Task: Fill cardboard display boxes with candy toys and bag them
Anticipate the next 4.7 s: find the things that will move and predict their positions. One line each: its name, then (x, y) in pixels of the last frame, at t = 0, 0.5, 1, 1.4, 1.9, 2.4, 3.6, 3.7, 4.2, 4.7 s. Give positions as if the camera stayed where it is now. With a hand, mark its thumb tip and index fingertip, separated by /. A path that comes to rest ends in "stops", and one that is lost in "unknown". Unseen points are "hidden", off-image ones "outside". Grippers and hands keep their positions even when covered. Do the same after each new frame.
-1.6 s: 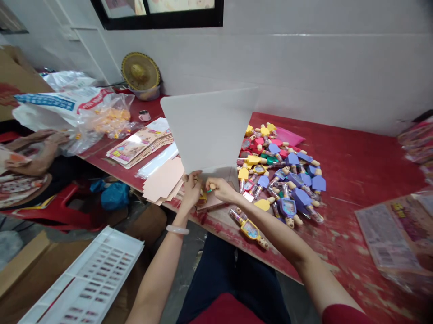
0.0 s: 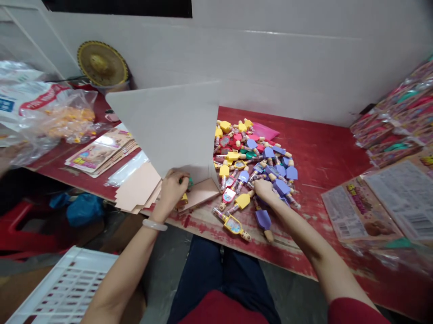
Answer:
cardboard display box: (186, 162) (186, 161) (183, 158) (182, 156) (182, 154) (177, 156) (182, 158) stops
green popsicle candy toy: (189, 182) (188, 182) (183, 185) (180, 186) (182, 180) (184, 177) (184, 179) (184, 179) (183, 181) (180, 181)
green popsicle candy toy: hidden (246, 178) (191, 192) (184, 192) (187, 187) (188, 184) (188, 186) (188, 187) (187, 188) (184, 189)
green popsicle candy toy: hidden hidden hidden hidden hidden hidden hidden (256, 166) (197, 193) (188, 195)
left hand: (185, 178)/(190, 179) (178, 182)/(171, 170) (174, 185)/(178, 178) (169, 184)/(174, 178) (168, 185)/(175, 180) stops
right hand: (257, 184)/(256, 186) (248, 180)/(247, 174) (199, 192)/(191, 191) (189, 184)/(186, 176) (194, 186)/(192, 176) (244, 157)/(245, 154) (258, 169)/(246, 158) (260, 160)/(253, 156) (214, 192)/(206, 198) (196, 191)/(190, 198)

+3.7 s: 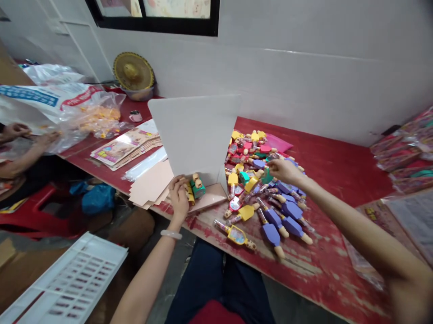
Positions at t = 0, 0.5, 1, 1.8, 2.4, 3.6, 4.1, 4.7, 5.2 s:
cardboard display box: (198, 162) (200, 162) (199, 160) (199, 156) (196, 156) (180, 163) (181, 162) (183, 159) (182, 158)
green popsicle candy toy: (196, 181) (195, 182) (193, 182) (195, 181) (195, 180) (182, 184) stops
green popsicle candy toy: (199, 189) (198, 190) (196, 190) (198, 188) (197, 188) (186, 191) stops
green popsicle candy toy: (267, 176) (208, 196) (199, 196) (201, 196) (201, 196) (190, 200) stops
red popsicle candy toy: hidden hidden hidden hidden (217, 175) (197, 181) stops
red popsicle candy toy: hidden hidden hidden hidden hidden hidden (207, 229) (219, 212) (205, 186)
left hand: (181, 186)/(187, 182) (181, 186)/(188, 181) (182, 186)/(188, 182) (180, 186)/(187, 183) (179, 186)/(187, 183) (165, 189)/(172, 188) (175, 190)/(178, 184) (174, 191)/(176, 186) (174, 192)/(176, 187)
right hand: (273, 171)/(266, 166) (225, 196)/(216, 201) (207, 193)/(200, 200) (229, 203)/(225, 201) (220, 170)/(225, 165) (232, 198)/(228, 197) (229, 173)/(226, 172) (215, 219)/(218, 203) (199, 187)/(208, 182)

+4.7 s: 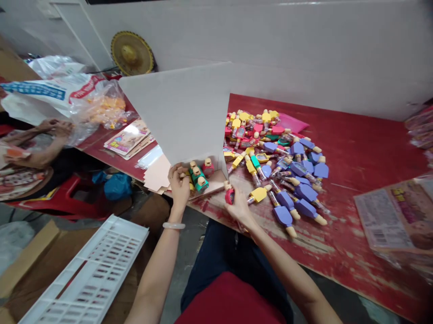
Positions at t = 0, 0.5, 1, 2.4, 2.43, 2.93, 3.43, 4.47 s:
red popsicle candy toy: (229, 194) (215, 170) (210, 172) hidden hidden hidden hidden (210, 170)
left hand: (185, 176)/(186, 170) (184, 177)/(186, 172) (184, 175)/(185, 172) (208, 172)/(212, 164) (208, 172)/(212, 164) (209, 171)/(211, 165) (219, 167)/(219, 163) (186, 166)/(176, 157)
right hand: (226, 202)/(228, 187) (208, 172)/(217, 166) (226, 158)/(230, 147) (215, 164)/(215, 162) (215, 163)/(215, 162) (214, 162)/(212, 158) unknown

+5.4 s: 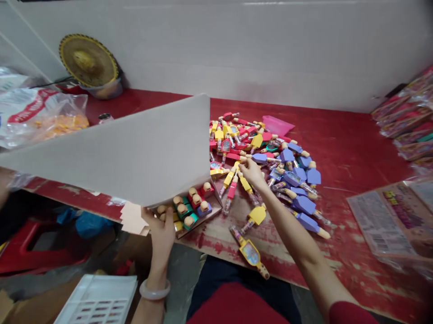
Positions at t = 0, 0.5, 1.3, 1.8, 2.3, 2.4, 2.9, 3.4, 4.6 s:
cardboard display box: (166, 180) (163, 181) (164, 178) (164, 177) (159, 179) (161, 178) (171, 180) (172, 179) (189, 209)
red popsicle candy toy: (233, 157) (235, 162) (210, 199) (210, 197) (210, 197) (210, 196) (210, 197) (210, 197) hidden
red popsicle candy toy: hidden hidden hidden hidden hidden hidden (237, 196) (217, 212) hidden
left hand: (171, 209)/(148, 201) (170, 209)/(148, 202) (171, 208)/(148, 200) (188, 219)/(159, 205) (180, 219)/(145, 204) (176, 214)/(140, 205) (162, 212)/(148, 205) (165, 211)/(150, 205) (175, 245)/(172, 242)
right hand: (239, 165)/(239, 165) (239, 164)/(240, 162) (217, 203)/(210, 193) (210, 198)/(207, 188) (224, 168)/(223, 166) (222, 171)/(221, 169) (228, 198)/(230, 197) (214, 214)/(216, 211) (223, 222)/(219, 213)

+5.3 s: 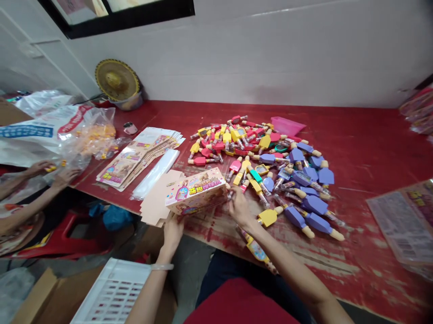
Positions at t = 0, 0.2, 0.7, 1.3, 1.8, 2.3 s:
cardboard display box: (196, 193) (193, 193) (196, 189) (224, 226) (241, 223) (235, 225)
clear plastic bag: hidden hidden hidden hidden (155, 171) (149, 147)
left hand: (184, 215)/(183, 212) (185, 214)/(184, 212) (184, 184)/(182, 176) (183, 224)/(183, 225) (140, 180)/(141, 181) (165, 118)/(161, 129)
right hand: (233, 197)/(227, 187) (211, 171)/(204, 153) (194, 182)/(193, 169) (209, 239)/(198, 201) (217, 233)/(209, 210) (204, 204)/(205, 175)

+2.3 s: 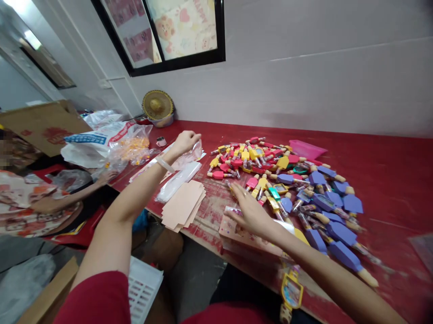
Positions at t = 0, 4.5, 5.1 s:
cardboard display box: (254, 234) (248, 256) (243, 214)
clear plastic bag: (184, 157) (249, 231) (243, 226)
left hand: (199, 136)/(195, 144) (208, 193)/(204, 197) (223, 258)/(227, 263)
right hand: (225, 210)/(228, 185) (295, 194)/(289, 201) (280, 263)/(273, 264)

